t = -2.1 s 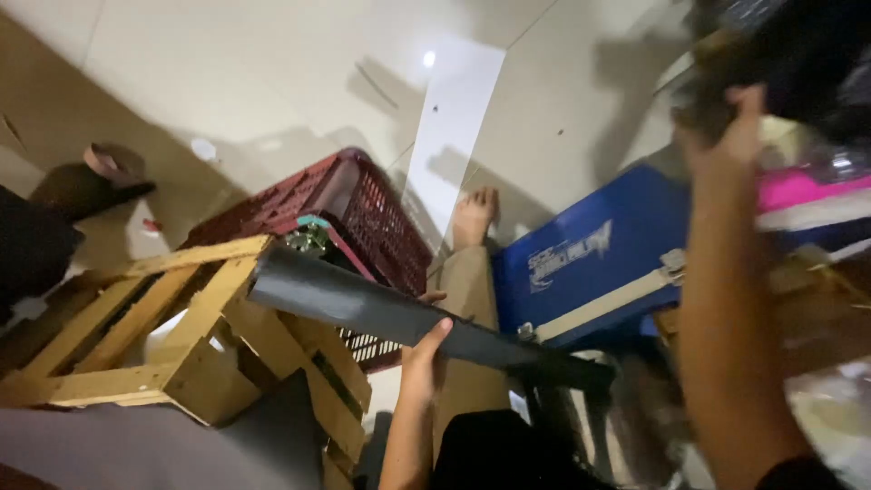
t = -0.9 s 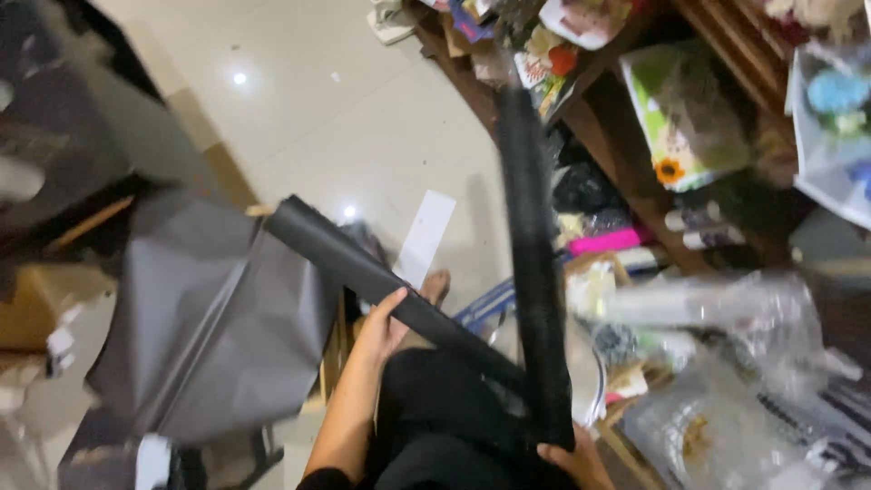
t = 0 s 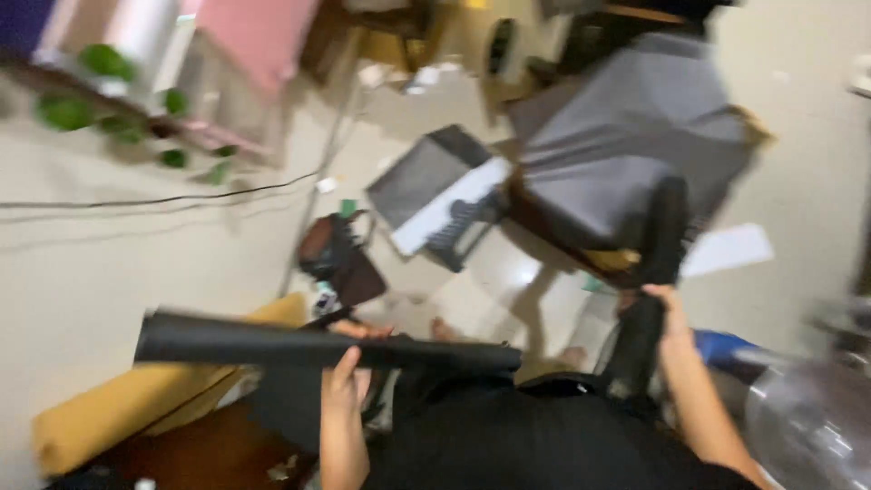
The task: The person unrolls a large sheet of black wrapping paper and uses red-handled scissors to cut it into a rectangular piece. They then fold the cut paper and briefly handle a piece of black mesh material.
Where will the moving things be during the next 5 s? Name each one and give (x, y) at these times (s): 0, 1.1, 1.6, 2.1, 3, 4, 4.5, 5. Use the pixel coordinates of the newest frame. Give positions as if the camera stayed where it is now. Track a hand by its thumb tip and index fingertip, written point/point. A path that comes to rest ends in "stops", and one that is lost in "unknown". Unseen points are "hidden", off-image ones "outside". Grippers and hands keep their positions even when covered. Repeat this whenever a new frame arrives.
black wrapping paper sheet: (327, 348) hidden (145, 111) (188, 9) outside outside outside outside
black mesh roll: (651, 293) (374, 146) (362, 189) (367, 148) outside outside stops
right hand: (639, 292)/(636, 298) (376, 161)/(383, 163) (376, 245)/(395, 224) (384, 222)/(416, 205) outside outside outside outside

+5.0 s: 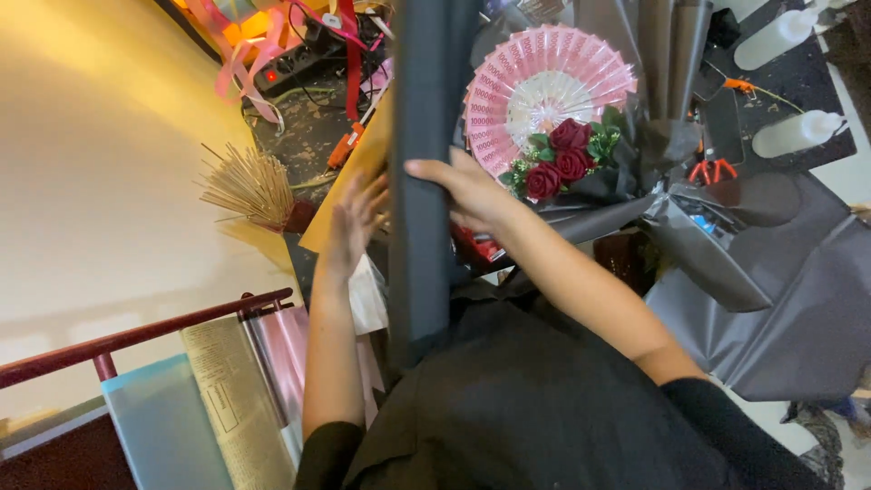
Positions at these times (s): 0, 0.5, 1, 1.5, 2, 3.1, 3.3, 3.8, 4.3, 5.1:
black wrapping paper sheet: (425, 177) (436, 136) (483, 193) (524, 195) (502, 173) (420, 171) (419, 160) (401, 174) (388, 160) (419, 139)
left hand: (337, 204)/(359, 166) (368, 191)/(345, 131) (457, 225)/(446, 185) (455, 194)/(449, 183) (415, 229)/(382, 189) (281, 202)/(261, 190) (332, 253)/(328, 242) (286, 256)/(275, 249) (288, 249)/(238, 238) (304, 281)/(319, 263)
right hand: (407, 163)/(407, 149) (486, 149)/(442, 122) (543, 260)/(531, 203) (609, 214)/(590, 185) (589, 174)/(568, 116) (515, 147)/(534, 112) (505, 132)/(507, 104) (485, 133)/(516, 107) (500, 104)/(514, 80) (693, 147)/(697, 140)

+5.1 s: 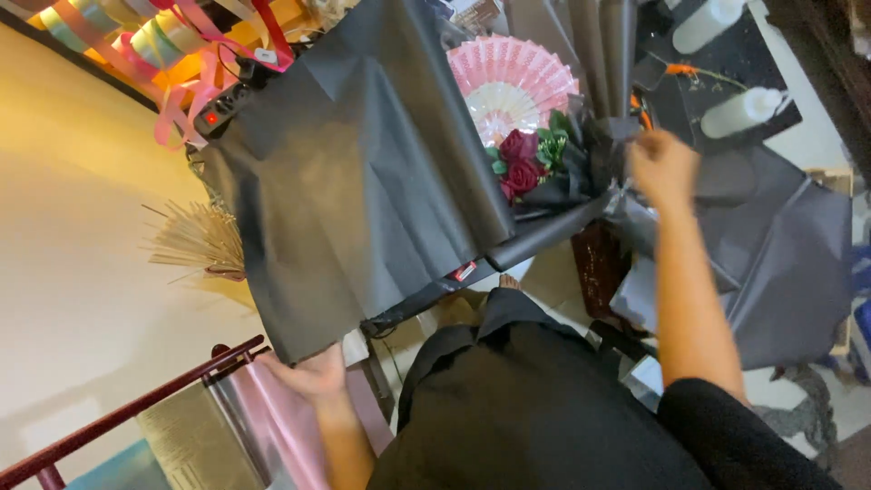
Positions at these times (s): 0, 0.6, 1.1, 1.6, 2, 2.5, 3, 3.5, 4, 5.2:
black wrapping paper sheet: (361, 177) (367, 171) (363, 185) (358, 186) (357, 198) (353, 194) (351, 193) (340, 202) (331, 200) (331, 203)
red-handled scissors: (659, 158) (663, 157) (764, 117) (567, 321) (507, 322) (493, 295) (490, 300) (478, 285) (474, 276) (452, 249)
left hand: (257, 343)/(273, 318) (383, 289)/(344, 295) (459, 256)/(451, 278) (403, 257)/(428, 260) (461, 256)/(451, 265) (452, 251)/(453, 271) (454, 255)/(452, 264) (449, 255)/(455, 275) (434, 248)/(448, 275) (434, 254)/(445, 271)
right hand: (636, 148)/(640, 140) (660, 161)/(680, 152) (760, 109)/(754, 109) (561, 293)/(550, 310) (507, 299)/(495, 347) (479, 279)/(491, 329) (466, 290)/(483, 322) (463, 265)/(476, 328) (449, 258)/(468, 313) (417, 230)/(443, 289)

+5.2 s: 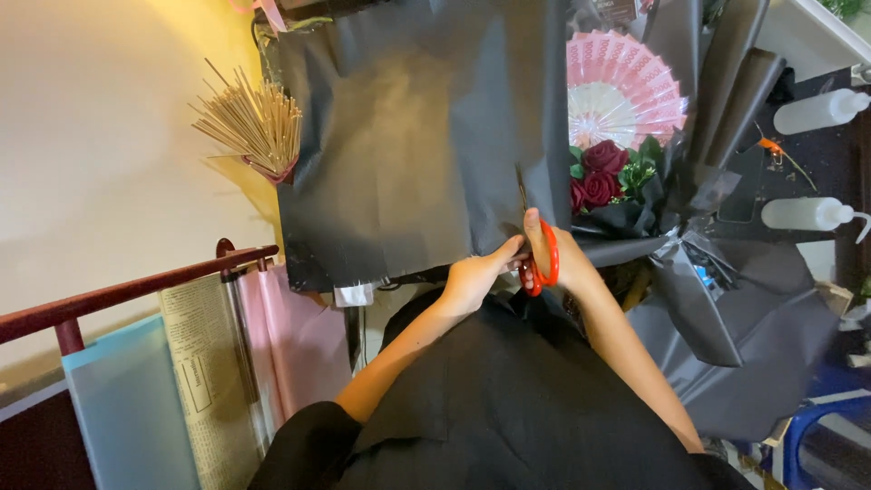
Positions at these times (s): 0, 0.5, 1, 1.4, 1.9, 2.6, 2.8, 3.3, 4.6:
red-handled scissors: (533, 238) (535, 227) (538, 229) (529, 211) (532, 198) (524, 160) (523, 157) (519, 133) (516, 113)
left hand: (520, 237)/(511, 256) (522, 244)/(521, 256) (521, 241)/(513, 259) (519, 242)/(513, 263) (521, 245)/(516, 261) (520, 243)/(521, 263) (520, 241)/(521, 260) (525, 245)/(529, 266) (525, 248)/(529, 272)
right hand: (522, 208)/(512, 273) (534, 197)/(513, 246) (549, 194)/(519, 245) (510, 174)/(515, 221) (523, 163)/(522, 200) (508, 121)/(512, 166) (501, 121)/(512, 174) (494, 92)/(505, 139) (496, 73)/(508, 130)

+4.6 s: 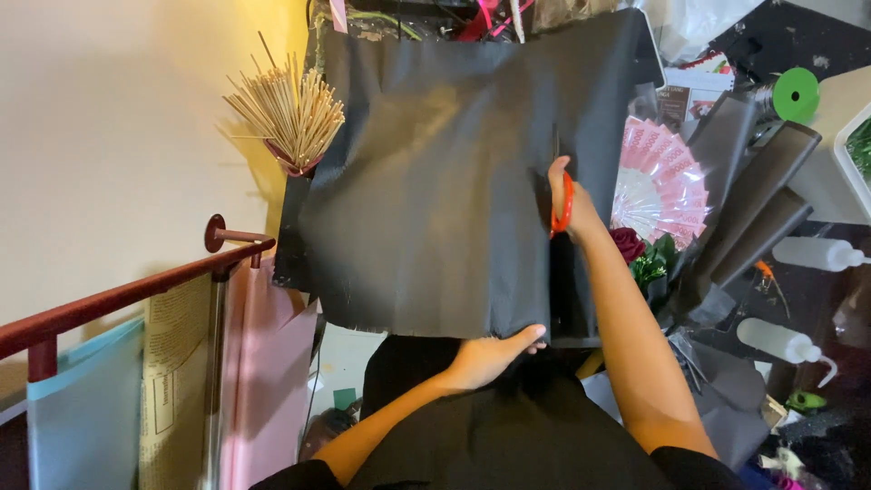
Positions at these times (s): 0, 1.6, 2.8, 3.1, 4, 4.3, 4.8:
black wrapping paper sheet: (456, 188) (451, 186) (451, 191) (445, 192) (432, 203) (470, 215) (583, 353)
red-handled scissors: (561, 188) (565, 139) (555, 104) (552, 101) (567, 154) (628, 193) (664, 216)
left hand: (540, 333)/(534, 352) (543, 323)/(525, 355) (545, 329)/(522, 354) (543, 326)/(531, 353) (538, 334)/(518, 349) (488, 395)/(508, 382) (393, 303)/(417, 240)
right hand: (558, 149)/(544, 196) (568, 102)/(538, 134) (546, 68)/(545, 122) (544, 68)/(544, 119) (548, 140)/(552, 169) (571, 196)/(619, 207) (543, 245)/(597, 183)

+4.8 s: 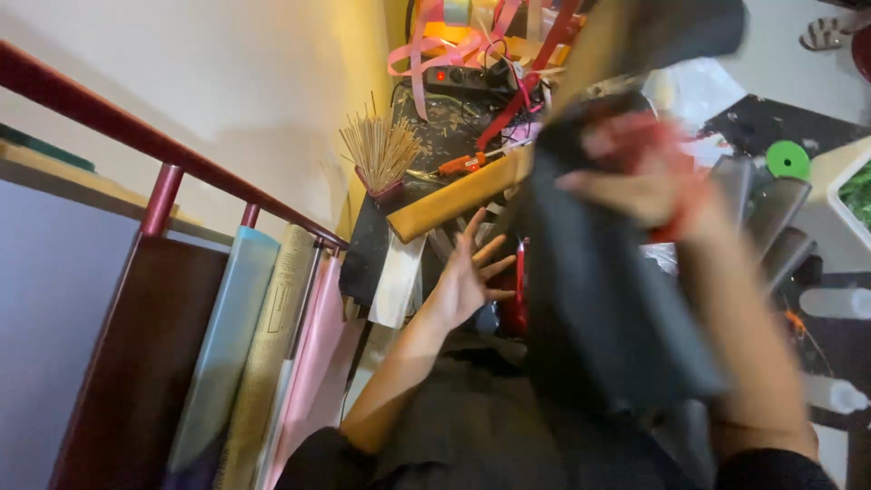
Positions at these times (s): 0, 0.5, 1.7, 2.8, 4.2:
black wrapping paper sheet: (606, 272) (523, 266) (479, 245) (483, 235) (459, 244)
red-handled scissors: (653, 157) (573, 253) (593, 209) (611, 221) (564, 205)
left hand: (460, 241)/(475, 213) (484, 247)/(512, 261) (455, 255)/(442, 217) (435, 237)/(424, 227) (431, 245)/(421, 235)
right hand: (573, 180)/(608, 146) (526, 261)/(541, 252) (549, 202)/(572, 211) (558, 219)/(588, 222) (539, 210)/(565, 208)

